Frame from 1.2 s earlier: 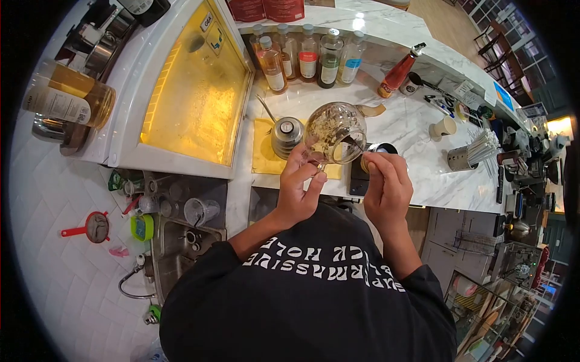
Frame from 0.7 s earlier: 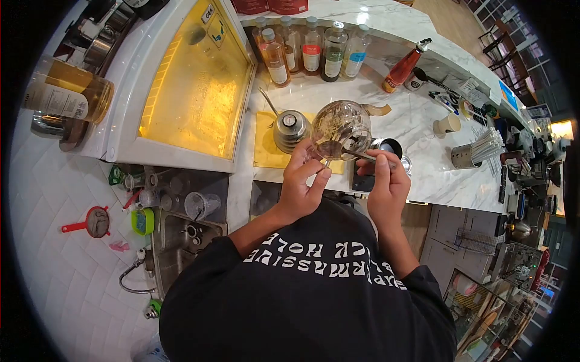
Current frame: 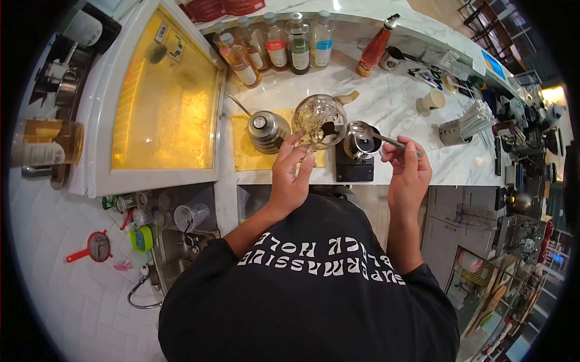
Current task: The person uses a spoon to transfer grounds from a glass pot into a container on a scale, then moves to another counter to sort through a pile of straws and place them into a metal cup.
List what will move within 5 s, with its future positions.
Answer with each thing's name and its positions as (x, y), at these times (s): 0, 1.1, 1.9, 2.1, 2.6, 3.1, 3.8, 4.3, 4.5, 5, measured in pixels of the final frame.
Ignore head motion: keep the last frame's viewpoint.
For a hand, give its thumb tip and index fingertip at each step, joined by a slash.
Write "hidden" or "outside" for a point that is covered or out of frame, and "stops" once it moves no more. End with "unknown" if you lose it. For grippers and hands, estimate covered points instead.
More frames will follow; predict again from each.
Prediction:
glass teapot: (320, 121) (325, 132) (328, 130) (326, 127) (322, 119) (329, 128) (328, 137) (323, 138) (321, 136) (317, 127)
metal spoon: (384, 138) (343, 153) (345, 154) (354, 145) (393, 143) (352, 145) (344, 158) (335, 166) (339, 161) (383, 155)
left hand: (312, 159)/(313, 160) (310, 169)/(312, 176) (316, 169)/(312, 168) (315, 164)/(315, 164) (313, 151)/(314, 153) (311, 162)/(311, 166) (312, 175)/(308, 176) (313, 176)/(308, 172) (311, 175)/(307, 171) (308, 162)/(307, 164)
right hand: (412, 144)/(399, 137) (355, 168)/(352, 157) (366, 152)/(350, 149) (377, 145)/(361, 141) (405, 156)/(401, 148) (378, 175)/(376, 165) (353, 173)/(351, 164) (353, 170)/(341, 164) (360, 160)/(344, 155) (407, 166)/(396, 157)

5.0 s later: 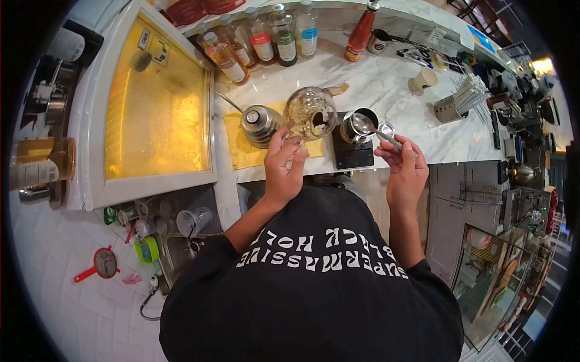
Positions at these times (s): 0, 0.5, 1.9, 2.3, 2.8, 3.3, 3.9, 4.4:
glass teapot: (311, 113) (311, 114) (315, 119) (311, 115) (312, 112) (318, 117) (319, 119) (324, 122)
metal spoon: (382, 135) (392, 125) (333, 142) (357, 130) (381, 128) (339, 132) (337, 136) (344, 138)
right hand: (407, 143)/(395, 136) (401, 147)/(401, 136) (353, 139)/(340, 137) (384, 133)/(370, 128) (388, 139)/(384, 128) (355, 149)/(352, 138) (350, 149)/(346, 139) (365, 137)/(352, 135)

